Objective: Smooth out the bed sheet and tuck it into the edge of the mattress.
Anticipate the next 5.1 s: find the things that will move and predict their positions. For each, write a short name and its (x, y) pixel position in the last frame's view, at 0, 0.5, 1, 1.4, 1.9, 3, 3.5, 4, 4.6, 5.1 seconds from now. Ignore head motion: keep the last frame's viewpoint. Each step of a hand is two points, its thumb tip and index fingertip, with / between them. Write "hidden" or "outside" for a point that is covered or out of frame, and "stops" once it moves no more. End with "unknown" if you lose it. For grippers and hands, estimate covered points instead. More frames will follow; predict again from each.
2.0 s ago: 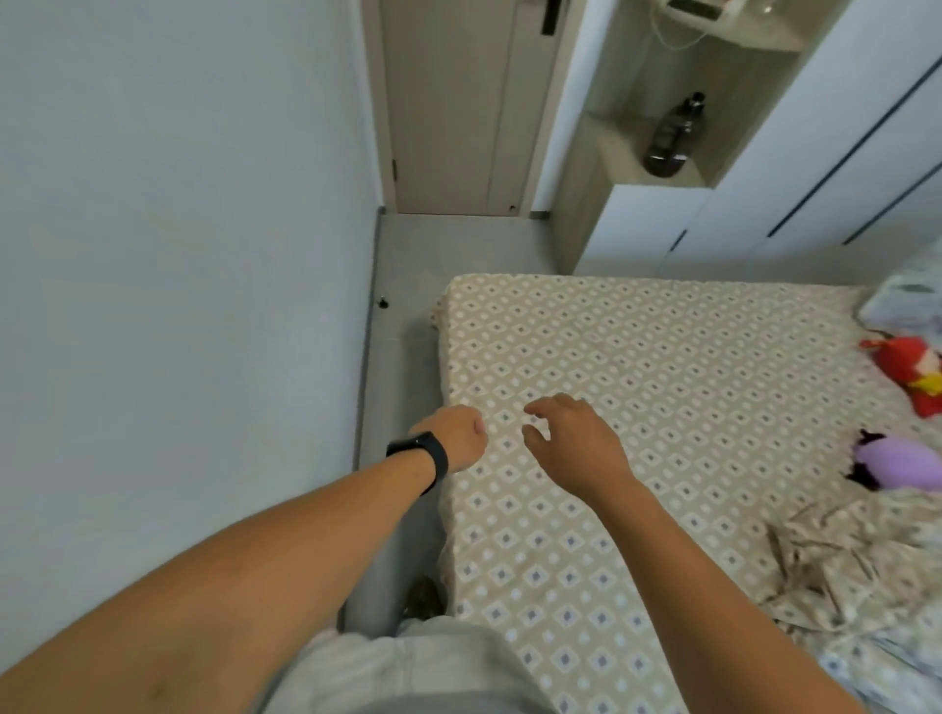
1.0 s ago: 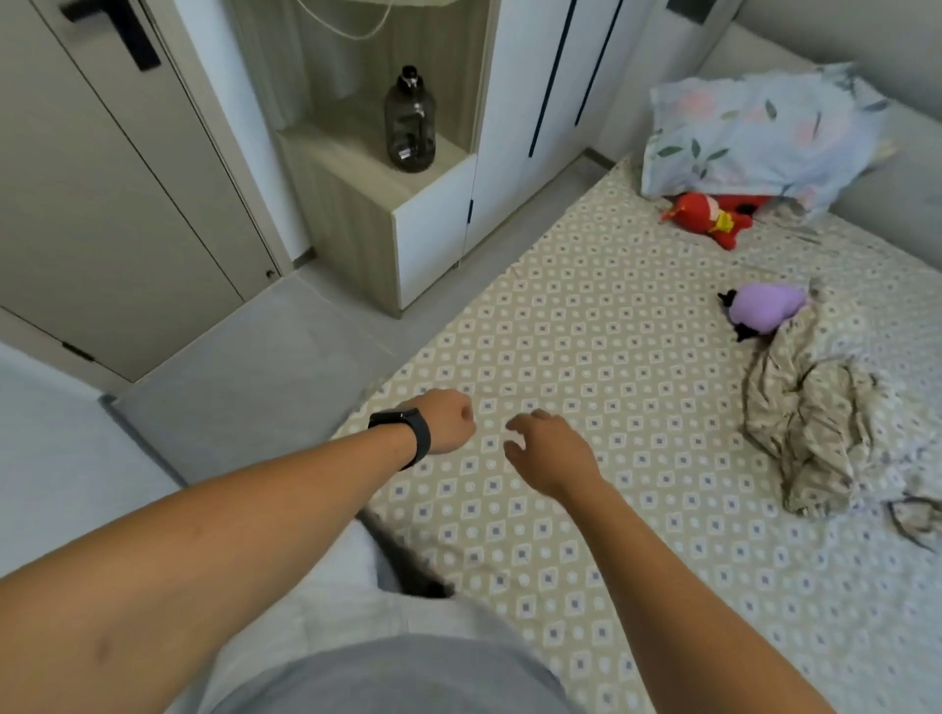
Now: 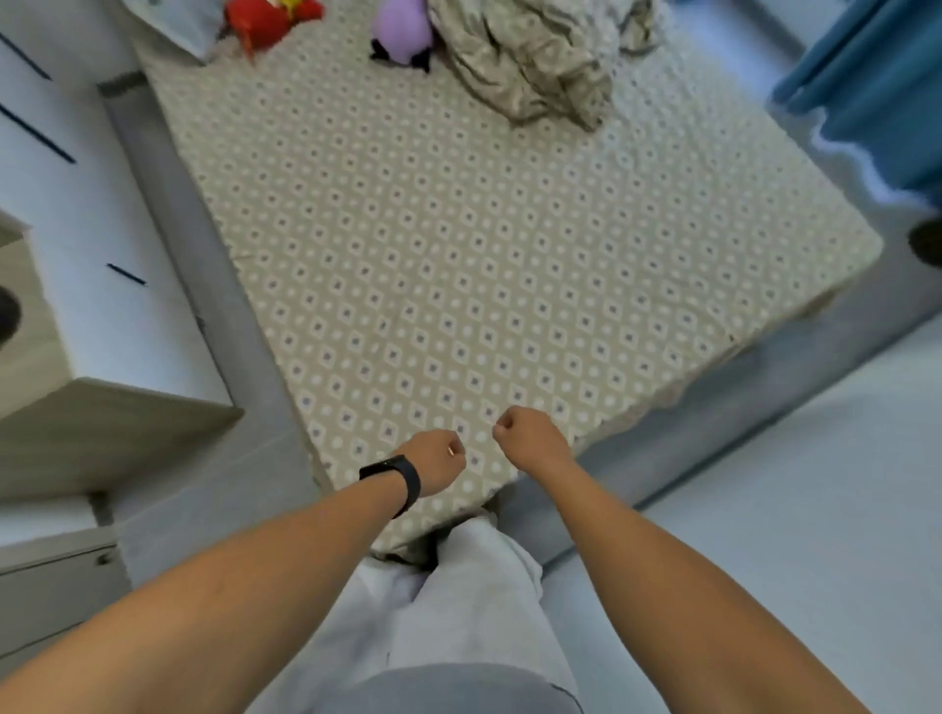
beige diamond-patterned bed sheet: (486, 221) (486, 221) (521, 339) (535, 332) (495, 178) stops
light blue floral pillow: (180, 21) (180, 21) (180, 21) (180, 21) (180, 21) (180, 21) (180, 21) (180, 21) (180, 21) outside
left hand: (462, 453)/(464, 461) (474, 447)/(475, 453) (477, 442)/(478, 448) (483, 460)/(485, 467) (435, 467)/(443, 467) outside (32, 56)/(45, 75) outside outside outside
right hand: (501, 430)/(501, 440) (541, 444)/(542, 458) (545, 453)/(543, 467) (552, 474)/(552, 490) (464, 450)/(474, 448) outside outside outside outside outside

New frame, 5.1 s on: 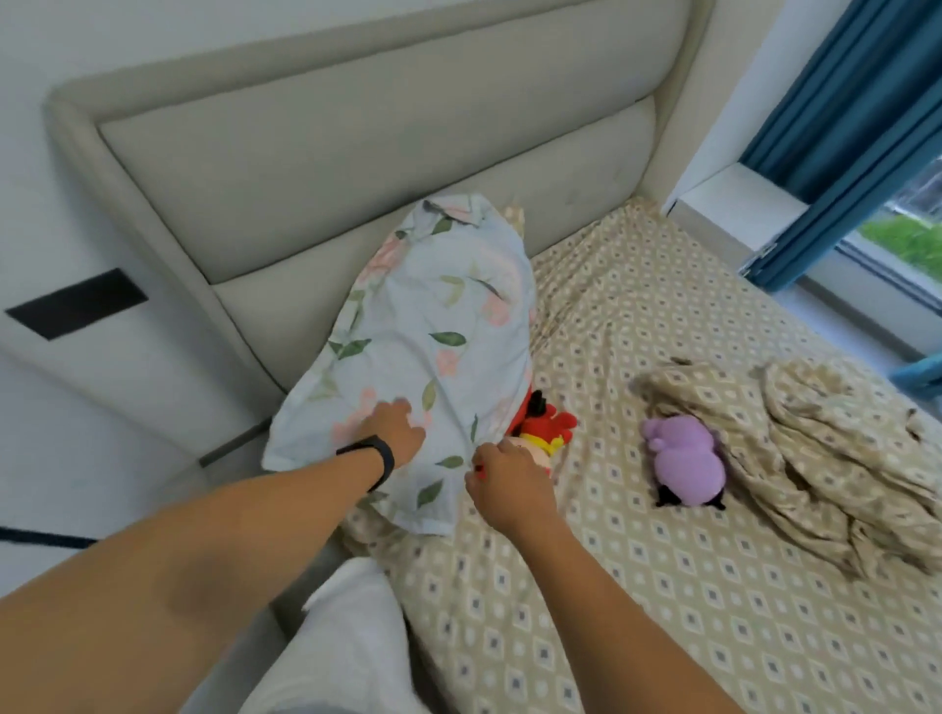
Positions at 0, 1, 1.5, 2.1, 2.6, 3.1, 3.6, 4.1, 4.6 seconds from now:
light blue floral pillow: (419, 353) (468, 433) (758, 605) (775, 662) stops
beige diamond-patterned pillow: (512, 221) (512, 221) (512, 221) (512, 221) (439, 325) (466, 336) (502, 396) (797, 490) (818, 671)
large red plush dog: (525, 408) (525, 408) (525, 408) (525, 408) (525, 408) (525, 408) (514, 467) (607, 629) (626, 557)
left hand: (416, 429)/(404, 412) (537, 350)/(546, 341) outside (517, 465)/(507, 467) (374, 345)/(360, 328) (390, 353)/(379, 343) (506, 360)/(517, 364) (868, 468)/(921, 480) (652, 516)/(645, 514)
right hand: (470, 471)/(477, 464) (578, 356)/(602, 365) outside (610, 558)/(608, 574) (442, 366)/(449, 372) (436, 381)/(442, 387) (543, 394)/(549, 412) outside (785, 614)/(804, 619)

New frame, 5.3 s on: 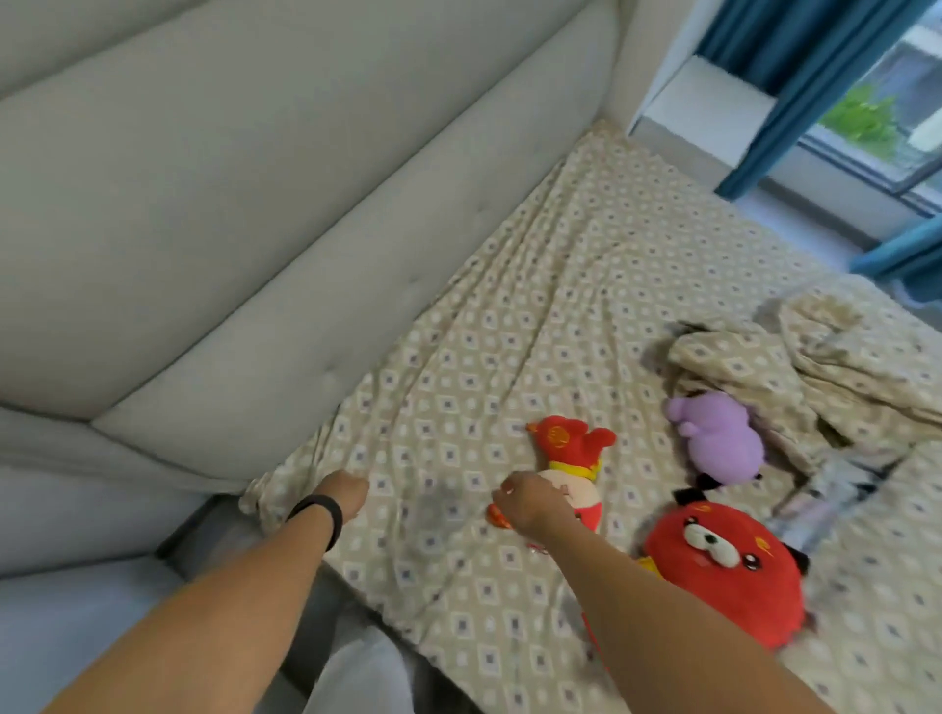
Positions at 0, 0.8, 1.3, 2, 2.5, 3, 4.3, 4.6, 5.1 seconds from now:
beige diamond-patterned bed sheet: (589, 361) (460, 381) (452, 384) (427, 425) (421, 413) (451, 390) (533, 334) (523, 321) (489, 359)
left hand: (364, 485)/(368, 501) (313, 467)/(313, 479) (272, 491)/(267, 508) (234, 507)/(230, 517) (341, 494)/(311, 466) (352, 473)/(335, 430) (450, 379)/(404, 328) (442, 373)/(399, 326) (446, 372)/(396, 330)
right hand: (497, 492)/(504, 498) (381, 469)/(383, 462) (364, 474)/(373, 483) (363, 498)/(369, 505) (322, 491)/(316, 438) (369, 408)/(378, 375) (445, 341)/(469, 311) (435, 339)/(450, 301) (418, 314)/(430, 286)

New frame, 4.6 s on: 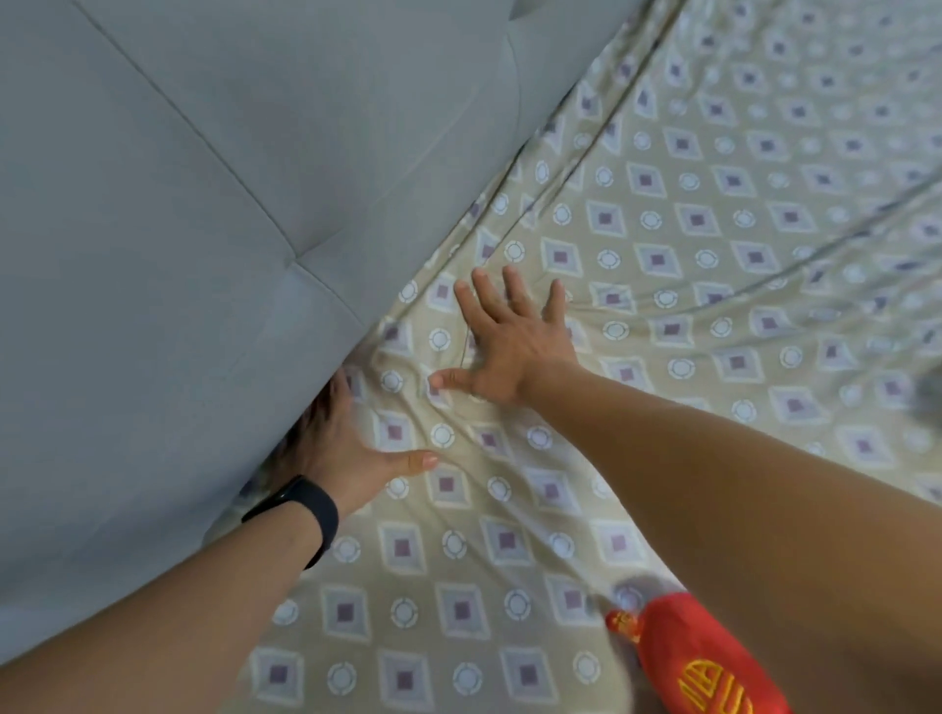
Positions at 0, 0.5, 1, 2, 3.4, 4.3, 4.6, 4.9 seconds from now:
beige diamond-patterned bed sheet: (648, 324) (555, 412) (536, 444) (475, 533) outside stops
left hand: (445, 457)/(339, 343) (454, 450)/(338, 348) (448, 425)/(352, 317) (248, 562)/(236, 499) unknown
right hand: (428, 370)/(462, 274) (389, 307)/(419, 239) (393, 284)/(414, 234) (396, 414)/(446, 327) unknown

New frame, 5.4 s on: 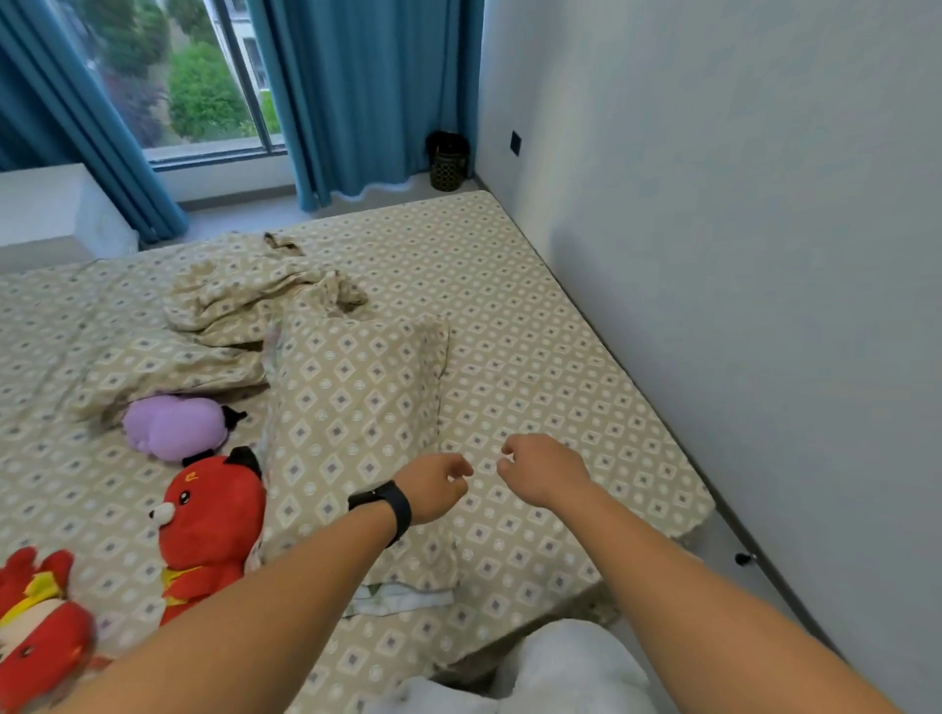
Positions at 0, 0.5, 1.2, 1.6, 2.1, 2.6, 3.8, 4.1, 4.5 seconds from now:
left hand: (463, 477)/(470, 471) (595, 447)/(588, 442) (714, 428)/(701, 422) (748, 373)/(733, 368) (782, 337)/(762, 333) (700, 328)/(681, 331) (583, 217)/(572, 225) (552, 170)/(544, 177) (510, 115)/(503, 123)
right hand: (503, 455)/(506, 445) (630, 417)/(622, 413) (749, 402)/(732, 392) (768, 356)/(746, 350) (785, 318)/(759, 311) (689, 303)/(666, 306) (567, 190)/(551, 199) (546, 138)/(530, 146) (497, 84)/(485, 93)

